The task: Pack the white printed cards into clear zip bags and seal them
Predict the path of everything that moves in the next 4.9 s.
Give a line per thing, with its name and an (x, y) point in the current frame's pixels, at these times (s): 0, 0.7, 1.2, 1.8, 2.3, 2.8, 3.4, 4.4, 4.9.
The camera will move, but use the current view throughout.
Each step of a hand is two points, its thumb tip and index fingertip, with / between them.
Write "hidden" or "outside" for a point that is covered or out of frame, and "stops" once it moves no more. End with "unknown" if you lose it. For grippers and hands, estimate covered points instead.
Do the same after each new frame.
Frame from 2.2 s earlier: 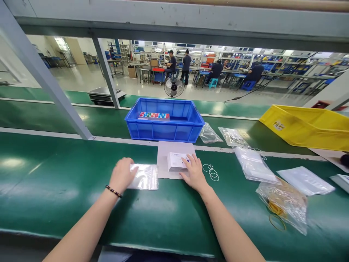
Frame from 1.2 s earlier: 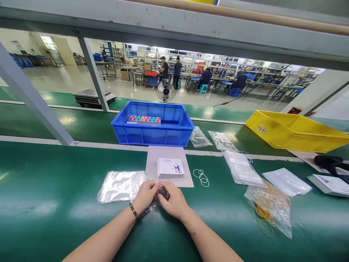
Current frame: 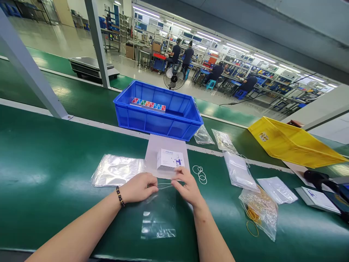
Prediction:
clear zip bag: (159, 211) (158, 221) (159, 216) (160, 210) (161, 217) stops
white printed card: (172, 159) (176, 167) (156, 219) (158, 214) (159, 220) stops
clear zip bag: hidden hidden hidden hidden hidden (122, 171) (136, 189) (151, 208) (155, 221)
left hand: (157, 188)/(153, 193) (161, 192)/(160, 198) (163, 186)/(164, 186) (161, 183)/(159, 187) (160, 185)/(158, 188) (127, 174)/(124, 180) (159, 175)/(156, 185) (156, 185)/(152, 189) (160, 192)/(158, 198)
right hand: (171, 180)/(172, 182) (191, 165)/(190, 162) (168, 193)/(168, 196) (167, 184)/(169, 189) (166, 188)/(167, 192) (164, 179)/(162, 185) (160, 183)/(156, 179) (166, 190)/(170, 196) (187, 163)/(187, 158)

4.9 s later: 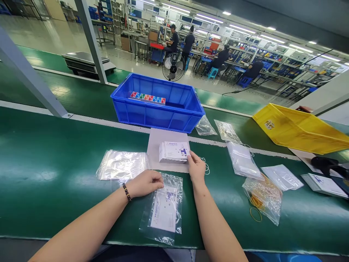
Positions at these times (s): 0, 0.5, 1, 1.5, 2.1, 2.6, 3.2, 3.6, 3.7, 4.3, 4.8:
clear zip bag: (160, 210) (161, 212) (162, 206) (165, 200) (165, 204) (167, 200) (167, 205) stops
white printed card: (177, 151) (177, 151) (174, 167) (165, 206) (165, 209) (167, 204) (167, 207) stops
clear zip bag: hidden hidden hidden hidden (128, 171) (132, 169) (148, 187) (147, 183) (149, 183) (152, 180) (161, 201)
left hand: (163, 184)/(161, 189) (165, 186)/(163, 190) (163, 180)/(163, 186) (167, 178)/(166, 176) (167, 178)/(165, 183) (143, 173)/(141, 170) (161, 170)/(157, 177) (162, 170)/(157, 179) (162, 172)/(156, 180) (156, 165)/(155, 169) (157, 178)/(153, 184)
right hand: (189, 155)/(189, 150) (182, 154)/(185, 152) (187, 158)/(187, 156) (172, 183)/(170, 182) (168, 180)/(169, 183) (174, 174)/(175, 175) (164, 172)/(158, 167) (163, 173)/(160, 178) (163, 173)/(162, 181) (163, 175)/(159, 177) (182, 158)/(184, 153)

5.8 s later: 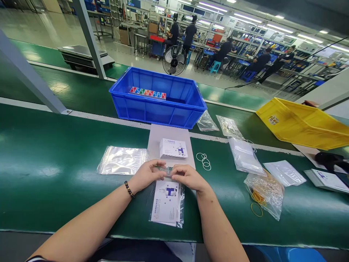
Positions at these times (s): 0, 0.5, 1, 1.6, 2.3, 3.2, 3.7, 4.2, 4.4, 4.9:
clear zip bag: hidden hidden (124, 160) (126, 161) (145, 176) (158, 174) (155, 192) (161, 199) (162, 200) (162, 205)
left hand: (167, 173)/(166, 169) (166, 173)/(163, 176) (148, 160)/(147, 163) (135, 164)/(135, 163) (159, 163)/(154, 171) (162, 169)/(155, 176) (160, 175)/(159, 175) (161, 178)/(157, 181) (163, 178)/(161, 183) (165, 181)/(164, 186)
right hand: (171, 177)/(170, 178) (169, 172)/(171, 176) (176, 166)/(177, 168) (173, 164)/(174, 169) (165, 168)/(159, 160) (168, 164)/(167, 169) (168, 178)/(170, 183) (183, 154)/(183, 148) (191, 152)/(193, 146) (182, 151)/(188, 147)

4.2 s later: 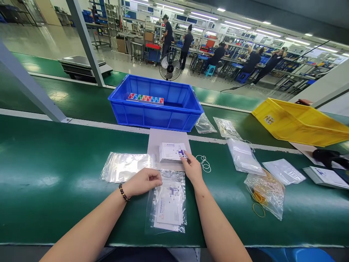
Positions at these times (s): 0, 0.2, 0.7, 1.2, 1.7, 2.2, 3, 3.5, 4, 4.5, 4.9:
clear zip bag: (162, 204) (163, 204) (164, 209) (164, 209) (163, 206) (168, 202) (167, 201) (169, 198) (168, 203) stops
white printed card: (174, 151) (174, 151) (173, 151) (177, 152) (177, 166) (166, 209) (166, 208) (170, 203) (169, 206) stops
clear zip bag: hidden hidden hidden hidden hidden hidden hidden (131, 166) (131, 165) (154, 169) (147, 184)
left hand: (161, 182)/(158, 186) (163, 182)/(162, 187) (166, 186)/(165, 190) (165, 185)/(163, 190) (166, 183)/(164, 188) (168, 179)/(168, 175) (167, 179)/(165, 183) (138, 168)/(137, 171) (140, 168)/(137, 169) (157, 175)/(153, 180) (161, 166)/(157, 177)
right hand: (183, 158)/(182, 151) (190, 155)/(192, 148) (181, 154)/(187, 150) (183, 156)/(181, 151) (190, 156)/(191, 152) (172, 183)/(170, 183) (169, 179)/(171, 183) (174, 168)/(175, 171) (173, 167)/(174, 172) (164, 171)/(162, 164) (162, 175)/(157, 168)

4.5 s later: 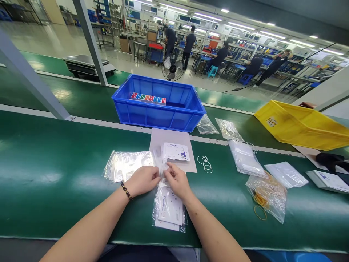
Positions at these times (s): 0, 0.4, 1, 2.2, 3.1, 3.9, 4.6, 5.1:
clear zip bag: (156, 169) (148, 183) (164, 176) (165, 207) (168, 199) (168, 201) (170, 196) (169, 201)
white printed card: (177, 152) (177, 152) (177, 152) (183, 151) (168, 205) (167, 207) (169, 201) (168, 204)
clear zip bag: hidden hidden hidden hidden hidden (138, 166) (138, 164) (155, 168)
left hand: (159, 175)/(154, 180) (163, 166)/(159, 176) (163, 172)/(156, 179) (165, 182)/(165, 187) (168, 176)/(165, 177) (168, 178)/(166, 182) (144, 168)/(140, 170) (157, 175)/(153, 180)
right hand: (166, 171)/(163, 163) (164, 174)/(159, 167) (169, 168)/(166, 170) (194, 154)/(198, 149) (174, 180)/(171, 174) (171, 179)/(171, 182) (176, 167)/(176, 172) (169, 168)/(166, 165)

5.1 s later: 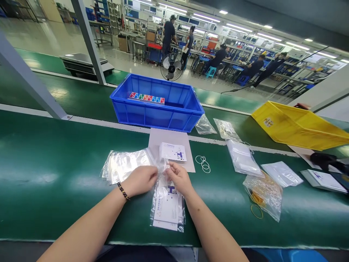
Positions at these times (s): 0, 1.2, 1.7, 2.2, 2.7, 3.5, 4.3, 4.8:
clear zip bag: (154, 167) (161, 174) (160, 196) (157, 207) (150, 211) (156, 203) (162, 198) (161, 201)
white printed card: (173, 152) (173, 152) (173, 152) (176, 151) (177, 151) (174, 166) (161, 203) (161, 205)
left hand: (156, 174)/(152, 179) (161, 170)/(154, 177) (158, 176)/(154, 179) (160, 181)/(158, 183) (163, 185)/(161, 187) (163, 176)/(163, 181) (163, 174)/(161, 177) (165, 176)/(164, 180)
right hand: (167, 168)/(164, 164) (165, 170)/(164, 168) (167, 179)/(172, 185) (184, 156)/(184, 151) (189, 154)/(193, 148) (186, 158)/(185, 157) (169, 175)/(170, 176) (168, 176)/(170, 179)

